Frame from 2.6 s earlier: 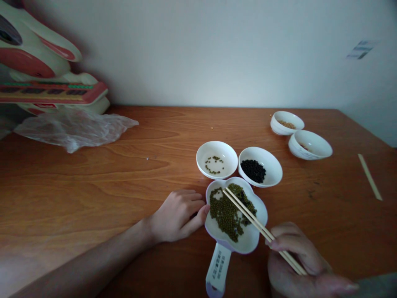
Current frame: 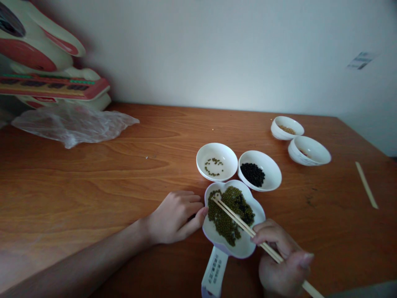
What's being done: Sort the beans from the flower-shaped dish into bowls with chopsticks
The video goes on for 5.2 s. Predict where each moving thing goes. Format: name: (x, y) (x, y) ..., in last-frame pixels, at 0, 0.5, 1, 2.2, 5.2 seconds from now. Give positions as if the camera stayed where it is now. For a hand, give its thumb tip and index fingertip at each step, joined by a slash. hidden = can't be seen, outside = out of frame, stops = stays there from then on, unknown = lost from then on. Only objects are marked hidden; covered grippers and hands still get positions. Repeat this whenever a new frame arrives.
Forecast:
pair of wooden chopsticks: (256, 237) (262, 237) (267, 226) (258, 232) (253, 228)
right hand: (315, 265)/(253, 245) (349, 295)/(266, 248) (343, 271)/(267, 234) (324, 266)/(259, 242) (342, 279)/(262, 239)

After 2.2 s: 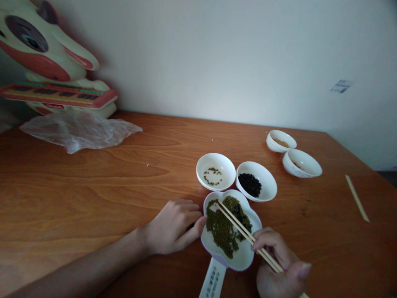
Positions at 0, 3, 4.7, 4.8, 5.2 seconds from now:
pair of wooden chopsticks: (256, 242) (251, 238) hidden hidden (264, 238)
right hand: (317, 275)/(256, 253) (334, 288)/(259, 250) unknown

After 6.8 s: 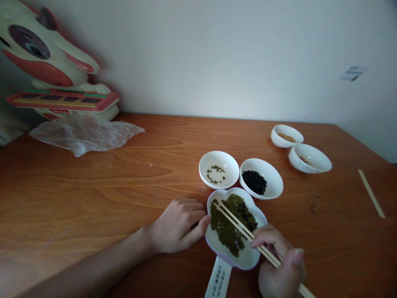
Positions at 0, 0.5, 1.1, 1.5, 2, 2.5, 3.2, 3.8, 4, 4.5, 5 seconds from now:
pair of wooden chopsticks: (256, 242) (258, 243) (257, 244) (257, 244) (258, 246) (259, 247) (261, 248) (269, 245) (269, 239) (269, 242) (258, 250)
right hand: (303, 257)/(254, 251) (300, 255)/(254, 249) (313, 268)/(255, 252) (304, 262)/(252, 250) (311, 270)/(256, 253) (311, 268)/(255, 253) (316, 271)/(256, 254) outside/(270, 256) (347, 292)/(269, 246) (332, 282)/(268, 251) (315, 277)/(254, 256)

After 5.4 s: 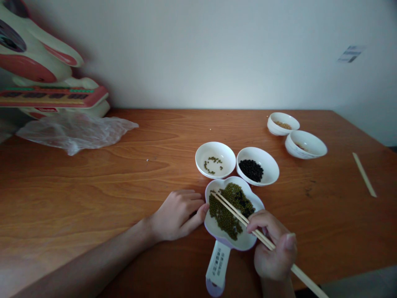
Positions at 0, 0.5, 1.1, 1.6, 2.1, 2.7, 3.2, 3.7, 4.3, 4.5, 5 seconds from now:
pair of wooden chopsticks: (254, 229) (255, 229) (263, 227) (264, 224) (256, 230) stops
right hand: (293, 238)/(249, 235) (296, 237)/(250, 236) (330, 266)/(264, 237) (322, 254)/(262, 231) (313, 253)/(253, 240) (303, 243)/(250, 235) (300, 238)/(250, 236) (306, 246)/(251, 237) (302, 244)/(249, 236) (298, 240)/(249, 234) (309, 248)/(252, 237)

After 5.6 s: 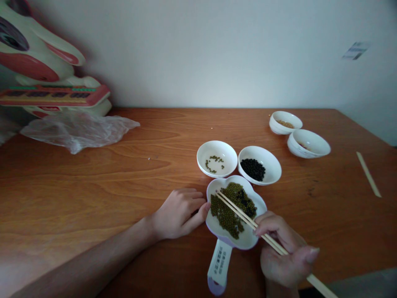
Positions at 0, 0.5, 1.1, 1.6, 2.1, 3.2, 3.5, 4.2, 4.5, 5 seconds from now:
right hand: (321, 256)/(257, 239) (318, 253)/(257, 238) (314, 248)/(256, 237) (313, 249)/(256, 237) (319, 254)/(257, 238) (320, 246)/(261, 237) (325, 257)/(260, 237) (323, 251)/(259, 237) (332, 261)/(262, 238) (323, 257)/(259, 239)

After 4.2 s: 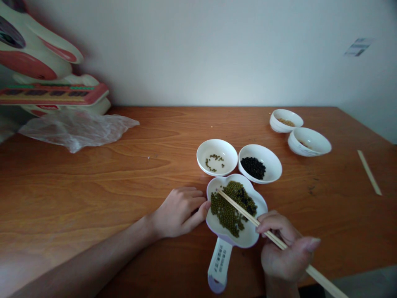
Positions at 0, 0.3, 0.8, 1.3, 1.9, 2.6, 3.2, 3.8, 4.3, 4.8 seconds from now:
pair of wooden chopsticks: (262, 228) (265, 229) (261, 229) (260, 227) (260, 227) (271, 237) (275, 214) (277, 236) (277, 233) (283, 242)
right hand: (324, 249)/(259, 235) (333, 259)/(263, 236) (323, 255)/(259, 237) (314, 243)/(257, 235) (306, 236)/(257, 234) outside/(274, 253) (356, 263)/(273, 222) outside/(282, 249) outside/(280, 247) (363, 293)/(282, 252)

